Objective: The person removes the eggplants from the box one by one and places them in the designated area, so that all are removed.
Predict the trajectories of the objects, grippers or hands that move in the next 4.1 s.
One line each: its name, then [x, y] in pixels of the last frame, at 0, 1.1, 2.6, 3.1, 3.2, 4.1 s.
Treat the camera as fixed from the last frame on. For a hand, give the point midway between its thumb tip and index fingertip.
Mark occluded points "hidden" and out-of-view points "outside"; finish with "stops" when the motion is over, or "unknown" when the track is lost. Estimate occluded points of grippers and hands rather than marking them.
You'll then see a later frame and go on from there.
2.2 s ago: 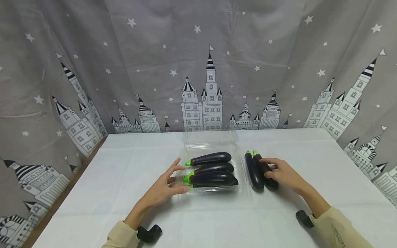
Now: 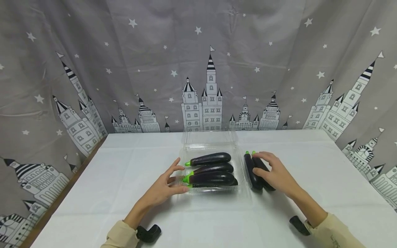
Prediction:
dark purple eggplant with green stem: [211, 178] [211, 178] [208, 176] [208, 174] [208, 174] [208, 168]
right hand: [245, 162] [218, 169] [198, 178] [201, 180] [201, 180] [203, 175]

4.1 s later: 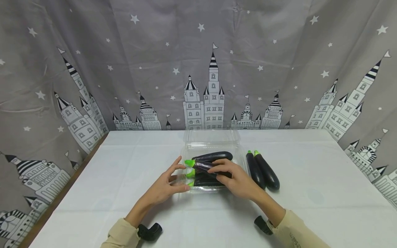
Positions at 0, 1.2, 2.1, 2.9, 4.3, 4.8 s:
dark purple eggplant with green stem: [210, 167] [222, 156] [230, 167] [247, 166] [279, 165] [282, 168]
right hand: [205, 174] [211, 164] [218, 166] [235, 164] [266, 161] [270, 164]

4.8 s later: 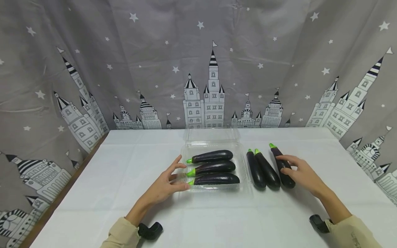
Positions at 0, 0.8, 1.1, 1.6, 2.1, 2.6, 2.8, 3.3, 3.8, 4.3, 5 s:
right hand: [270, 163] [268, 165] [268, 166] [268, 167] [268, 169] [268, 168] [268, 169] [269, 166] [270, 161] [266, 157] [241, 159]

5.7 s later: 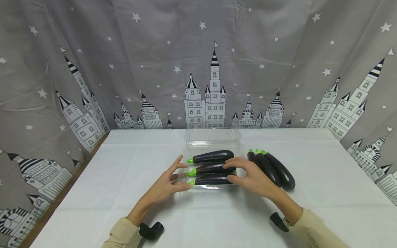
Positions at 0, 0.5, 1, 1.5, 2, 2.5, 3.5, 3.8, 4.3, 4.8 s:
dark purple eggplant with green stem: [216, 179] [216, 179] [216, 179] [216, 180] [215, 180] [216, 180] [212, 179] [212, 178] [213, 171] [213, 167]
right hand: [218, 172] [212, 173] [210, 177] [211, 180] [212, 181] [213, 182] [210, 179] [209, 181] [211, 176] [211, 173]

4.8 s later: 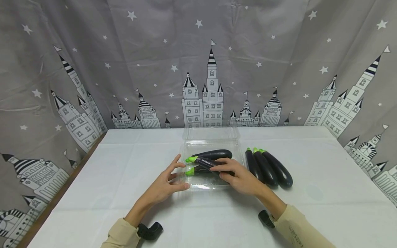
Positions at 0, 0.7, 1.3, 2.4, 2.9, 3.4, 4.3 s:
dark purple eggplant with green stem: [211, 166] [222, 158] [225, 156] [227, 157] [244, 160] [270, 158] [291, 160]
right hand: [208, 172] [212, 162] [214, 159] [218, 159] [234, 161] [259, 157] [279, 157]

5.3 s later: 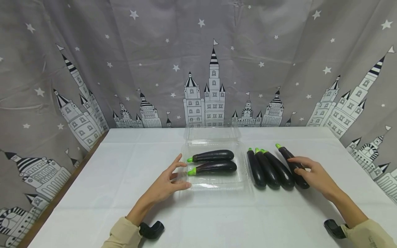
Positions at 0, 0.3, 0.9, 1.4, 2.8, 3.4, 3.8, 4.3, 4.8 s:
right hand: [283, 164] [281, 167] [281, 169] [282, 169] [283, 166] [282, 164] [280, 163] [268, 162] [250, 164]

